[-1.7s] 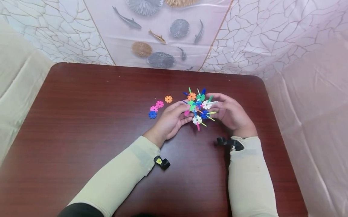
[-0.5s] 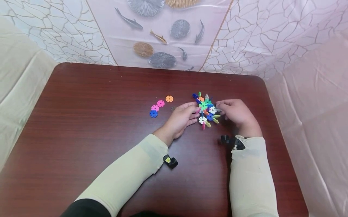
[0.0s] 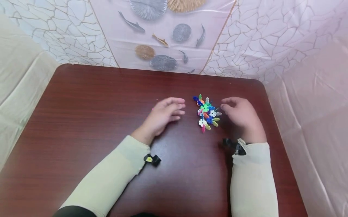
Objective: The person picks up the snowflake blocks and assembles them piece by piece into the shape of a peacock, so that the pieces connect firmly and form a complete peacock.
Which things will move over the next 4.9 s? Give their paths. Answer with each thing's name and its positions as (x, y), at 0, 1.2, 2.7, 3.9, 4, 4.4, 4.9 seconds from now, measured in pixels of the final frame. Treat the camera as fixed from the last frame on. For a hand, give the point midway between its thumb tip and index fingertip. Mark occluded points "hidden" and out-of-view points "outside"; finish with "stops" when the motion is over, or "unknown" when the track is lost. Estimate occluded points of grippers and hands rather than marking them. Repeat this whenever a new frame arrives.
blue snowflake block: hidden (153, 111) (145, 94) (157, 101) (158, 102) (160, 104) (157, 101)
light pink snowflake block: (156, 110) (156, 110) (156, 110) (165, 102) (165, 102) (165, 105) (162, 102)
left hand: (186, 103) (156, 112) (150, 92) (159, 100) (160, 101) (162, 103) (160, 98)
right hand: (224, 103) (170, 112) (161, 108) (170, 100) (170, 100) (168, 103) (168, 99)

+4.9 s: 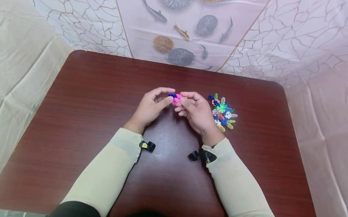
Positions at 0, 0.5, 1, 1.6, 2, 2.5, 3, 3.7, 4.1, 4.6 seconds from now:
blue snowflake block: (172, 97) (166, 91) (170, 94) (176, 100) (177, 101) (177, 100) (177, 102) (171, 99) stops
light pink snowflake block: (177, 99) (170, 95) (171, 99) (177, 106) (178, 105) hidden hidden (169, 105) stops
hot pink snowflake block: (175, 104) (173, 105) (178, 112) (180, 95) (182, 95) (180, 97) (180, 99) (171, 94) (167, 91) (169, 92)
orange snowflake block: (183, 98) (183, 98) (183, 98) (183, 98) (183, 98) (183, 98) (183, 98) (183, 98) (183, 99) (184, 109)
left hand: (177, 94) (169, 91) (173, 96) (176, 99) (177, 100) (179, 102) (180, 104) (177, 95) (172, 92) (173, 91)
right hand: (184, 96) (177, 108) (181, 111) (186, 94) (187, 94) (184, 96) (184, 97) (187, 96) (187, 98) (187, 109)

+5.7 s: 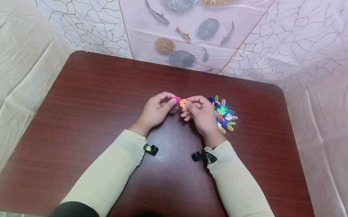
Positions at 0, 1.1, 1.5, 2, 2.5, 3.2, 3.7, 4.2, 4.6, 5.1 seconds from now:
multicolored snowflake block assembly: (224, 114) (224, 114) (224, 114) (221, 114) (212, 114) (204, 121) (202, 122) (201, 122) (201, 122) (203, 117)
right hand: (189, 101) (216, 98) (221, 109) (217, 111) (208, 120) (202, 122) (207, 116) (207, 118) (207, 119) (206, 112)

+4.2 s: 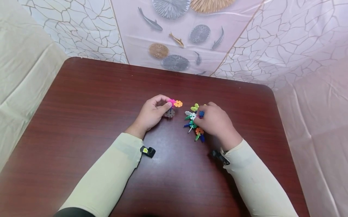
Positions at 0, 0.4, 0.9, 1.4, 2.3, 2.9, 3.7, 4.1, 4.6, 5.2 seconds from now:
multicolored snowflake block assembly: (195, 122) (195, 122) (196, 117) (195, 114) (194, 116) (193, 115) (193, 115) (192, 116) (190, 116) (189, 118)
light pink snowflake block: (170, 113) (170, 113) (170, 113) (172, 116) (175, 119) stops
hot pink snowflake block: (172, 102) (172, 102) (171, 103) (173, 105) (177, 108) (177, 107) (179, 108) (179, 109) (177, 110) (176, 112)
orange snowflake block: (178, 104) (178, 104) (178, 104) (181, 107) (184, 111) (184, 110) (185, 111) (186, 111) (184, 112) (183, 114)
left hand: (175, 104) (175, 104) (175, 104) (178, 107) (182, 111) (182, 110) (183, 111) (183, 111) (183, 112) (181, 115)
right hand: (202, 119) (202, 120) (201, 114) (200, 109) (199, 110) (198, 110) (197, 110) (197, 110) (195, 111) (193, 114)

